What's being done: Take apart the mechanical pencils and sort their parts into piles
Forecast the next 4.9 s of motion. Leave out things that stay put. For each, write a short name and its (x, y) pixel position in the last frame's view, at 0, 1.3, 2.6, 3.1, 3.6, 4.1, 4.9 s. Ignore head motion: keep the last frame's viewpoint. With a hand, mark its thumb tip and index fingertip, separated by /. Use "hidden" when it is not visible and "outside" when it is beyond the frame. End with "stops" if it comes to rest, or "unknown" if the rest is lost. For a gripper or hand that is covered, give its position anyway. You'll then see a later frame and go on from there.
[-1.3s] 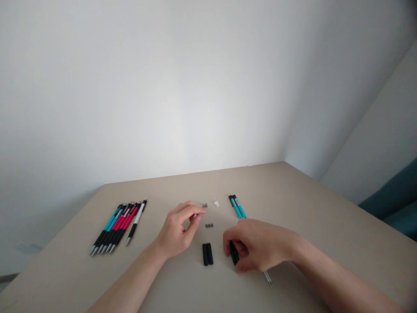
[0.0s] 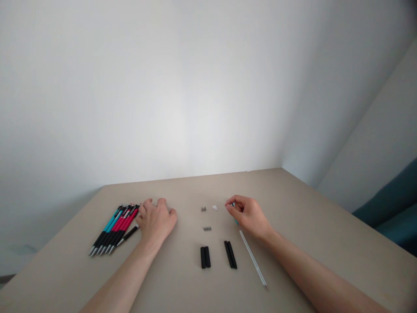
white pencil barrel with black cap: (138, 226) (208, 220) (208, 205) (208, 206) (210, 209) stops
black rubber grip: (130, 234) hidden (196, 206) (193, 206) (197, 209) (197, 210) (196, 213)
left hand: (169, 209)/(164, 202) (203, 225)/(210, 212) (191, 209)/(196, 207) (193, 210)/(197, 206) (194, 211)/(194, 210) (190, 206)/(187, 216) (188, 207)/(182, 230)
right hand: (228, 206)/(227, 210) (212, 222)/(210, 224) (230, 195)/(233, 215) (228, 195)/(233, 217) (225, 198)/(233, 220) (223, 200)/(229, 218) (222, 203)/(229, 218)

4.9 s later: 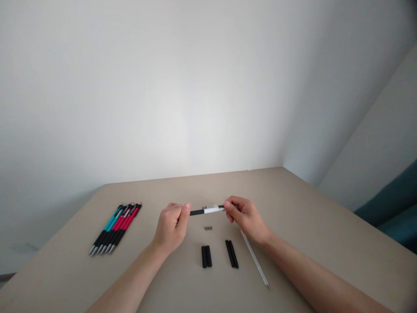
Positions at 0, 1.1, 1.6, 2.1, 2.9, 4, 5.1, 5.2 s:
white pencil barrel with black cap: (210, 210) (214, 207) (214, 211) (215, 207) (218, 205) stops
black rubber grip: (197, 212) (202, 209) (201, 209) (202, 208) (205, 207) stops
left hand: (188, 207)/(183, 229) (194, 209)/(192, 221) (194, 209)/(195, 211) (194, 209)/(193, 216) (193, 209)/(195, 210) (190, 209)/(196, 209) (196, 212)/(201, 214) (195, 213)/(201, 210)
right hand: (224, 203)/(230, 218) (224, 201)/(222, 207) (224, 203)/(222, 203) (224, 204)/(222, 206) (226, 204)/(223, 205) stops

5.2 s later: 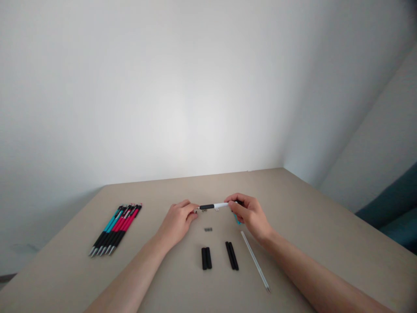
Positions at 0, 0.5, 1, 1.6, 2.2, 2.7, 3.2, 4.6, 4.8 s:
white pencil barrel with black cap: (219, 205) (220, 204) (220, 205) (220, 204) (220, 204) (216, 208) (214, 210) (212, 213) (212, 214)
black rubber grip: (207, 207) (208, 206) (208, 206) (208, 206) (208, 206) (203, 211) (200, 212) (201, 214) (201, 216)
left hand: (195, 214)/(201, 211) (196, 217)/(198, 221) (196, 218)/(201, 218) (196, 218)/(202, 217) (197, 219)/(203, 217) (201, 214)/(199, 212) (199, 215)/(198, 215) (197, 213)/(199, 219) (197, 212)/(194, 226)
right hand: (228, 203)/(225, 205) (229, 202)/(226, 204) (229, 202)/(226, 204) (229, 201)/(226, 205) (229, 202)/(226, 205) (225, 204)/(223, 209) (221, 206)/(223, 218) (220, 210)/(222, 223) (222, 210)/(219, 218)

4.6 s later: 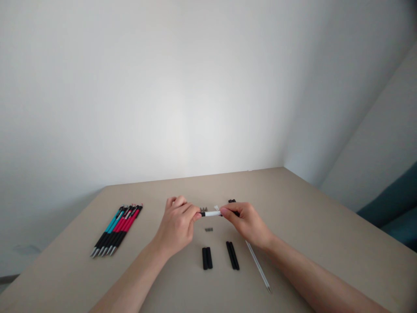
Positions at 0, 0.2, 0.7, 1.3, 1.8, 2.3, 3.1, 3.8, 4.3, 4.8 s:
white pencil barrel with black cap: (212, 213) (213, 214) (213, 212) (213, 214) (214, 212) (215, 211) (228, 201) stops
black rubber grip: (201, 214) (201, 216) (199, 214) (202, 216) (198, 216) (192, 215) (198, 221) (192, 241) (191, 237) (198, 256)
thin black tube: hidden hidden hidden hidden hidden (203, 213) (213, 200) stops
left hand: (198, 213)/(199, 219) (197, 213)/(195, 226) (200, 216)/(199, 218) (199, 215)/(199, 219) (200, 218)/(199, 217) (196, 214)/(196, 219) (198, 219)/(203, 221) (195, 249)/(205, 238) (198, 250)/(195, 240) (210, 285)/(200, 256)
right hand: (221, 210)/(223, 223) (222, 210)/(220, 218) (222, 208)/(220, 215) (222, 209)/(221, 217) (223, 208)/(221, 216) (225, 207)/(223, 215) (238, 197)/(238, 209) stops

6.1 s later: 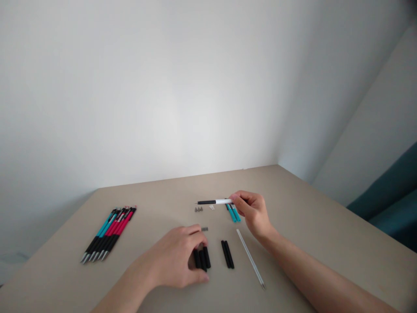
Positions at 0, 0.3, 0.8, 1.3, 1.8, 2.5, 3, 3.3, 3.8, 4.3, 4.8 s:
white pencil barrel with black cap: (222, 201) (222, 201) (221, 202) (222, 202) (221, 202) (222, 203) (216, 208) (213, 211) (212, 211) (214, 209) (210, 215)
thin black tube: (207, 202) (207, 202) (206, 202) (206, 203) (206, 204) (206, 204) (201, 211) (197, 216) (199, 214) (198, 215) (199, 219)
left hand: (205, 283)/(205, 255) (205, 278)/(205, 255) (207, 282)/(209, 254) (204, 273)/(211, 258) (200, 271)/(208, 257) (206, 287)/(209, 248) (196, 219)/(187, 199) (196, 220)/(198, 217) (192, 215)/(191, 225) (190, 215)/(188, 229) (198, 222)/(202, 219)
right hand: (231, 196)/(233, 209) (231, 195)/(234, 210) (231, 196)/(233, 210) (231, 196)/(234, 210) (231, 196)/(233, 210) (231, 196)/(234, 210) (225, 201)/(229, 214) (221, 204)/(226, 219) (221, 204)/(221, 215) (223, 203)/(223, 214) (218, 208)/(219, 218)

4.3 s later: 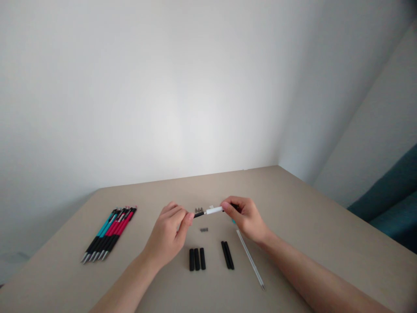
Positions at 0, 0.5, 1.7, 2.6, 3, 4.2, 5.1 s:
white pencil barrel with black cap: (214, 210) (210, 215) (205, 207) (186, 199) (177, 197) (187, 199) (185, 198)
thin black tube: (198, 215) (198, 219) (194, 239) (202, 225) (202, 225) (208, 219) (214, 216)
left hand: (190, 215)/(188, 229) (198, 222)/(202, 219) (204, 220)/(205, 233) (198, 214)/(200, 220) (194, 210)/(194, 217) (198, 215)/(197, 221) (195, 212)/(193, 221)
right hand: (222, 204)/(223, 215) (218, 208)/(219, 219) (215, 206)/(210, 193) (203, 233)/(204, 242) (205, 231)/(206, 241) (211, 219)/(205, 222) (217, 212)/(213, 215)

